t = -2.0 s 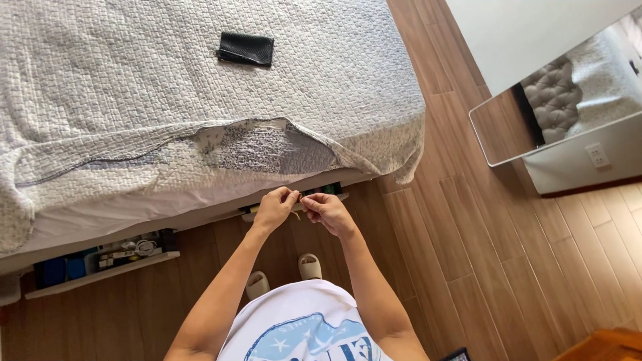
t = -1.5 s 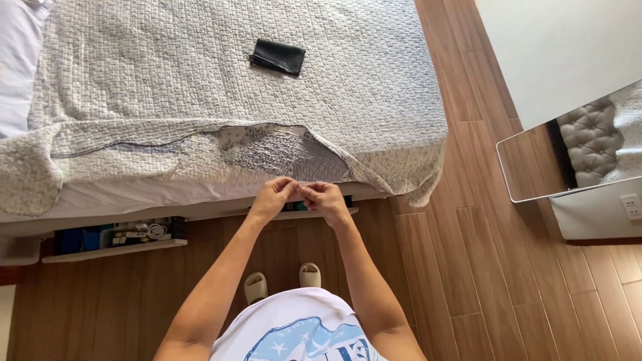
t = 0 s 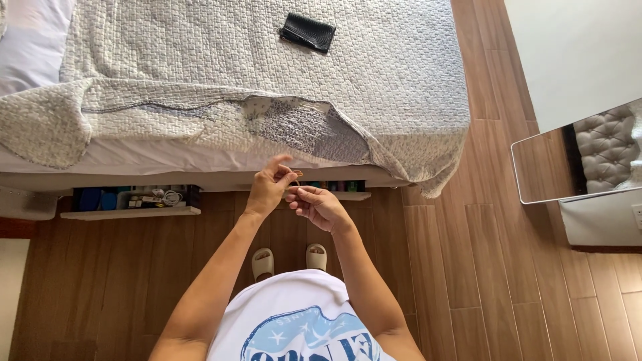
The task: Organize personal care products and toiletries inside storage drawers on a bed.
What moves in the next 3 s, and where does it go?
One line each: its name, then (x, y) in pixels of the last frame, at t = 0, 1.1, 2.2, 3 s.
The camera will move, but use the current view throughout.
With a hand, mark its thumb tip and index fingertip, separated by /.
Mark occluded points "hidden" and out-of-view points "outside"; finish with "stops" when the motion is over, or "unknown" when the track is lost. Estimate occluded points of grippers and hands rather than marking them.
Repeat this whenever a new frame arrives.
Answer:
small brown rubber band: (295, 182) hidden (384, 107) hidden
storage drawer with colorful toiletry bottles: (331, 190) (331, 190) (331, 190) (341, 228)
left hand: (295, 174)/(293, 161) (316, 198)/(312, 194) (274, 219)/(276, 227) (275, 225)/(275, 230)
right hand: (302, 188)/(291, 189) (345, 197)/(344, 199) (345, 215)/(339, 218) (351, 223)/(349, 223)

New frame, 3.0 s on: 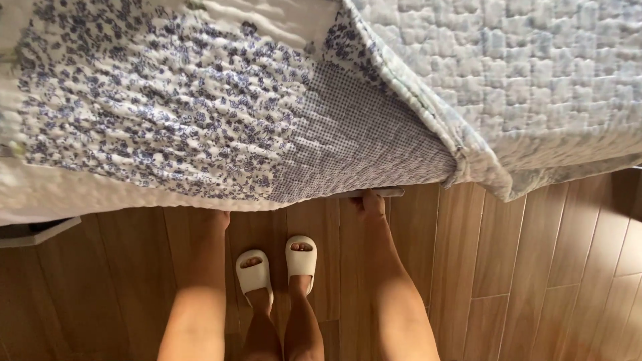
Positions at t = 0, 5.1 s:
left hand: (221, 188)/(224, 193) outside

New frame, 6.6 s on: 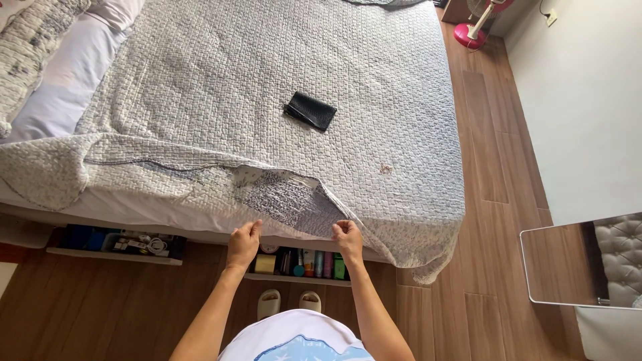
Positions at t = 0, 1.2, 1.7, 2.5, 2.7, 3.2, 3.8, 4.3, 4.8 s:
left hand: (259, 221)/(258, 230) (264, 213)/(265, 228) (265, 213)/(264, 226) (268, 198)/(269, 205) (267, 195)/(268, 191) (272, 193)/(275, 201) (271, 191)/(274, 186) (271, 193)/(275, 185) (273, 193)/(274, 193)
right hand: (336, 223)/(336, 225) (337, 209)/(331, 215) (331, 217)/(332, 212) (334, 199)/(333, 197) (332, 193)/(330, 194) (333, 189)/(329, 197) (335, 197)/(334, 191) stops

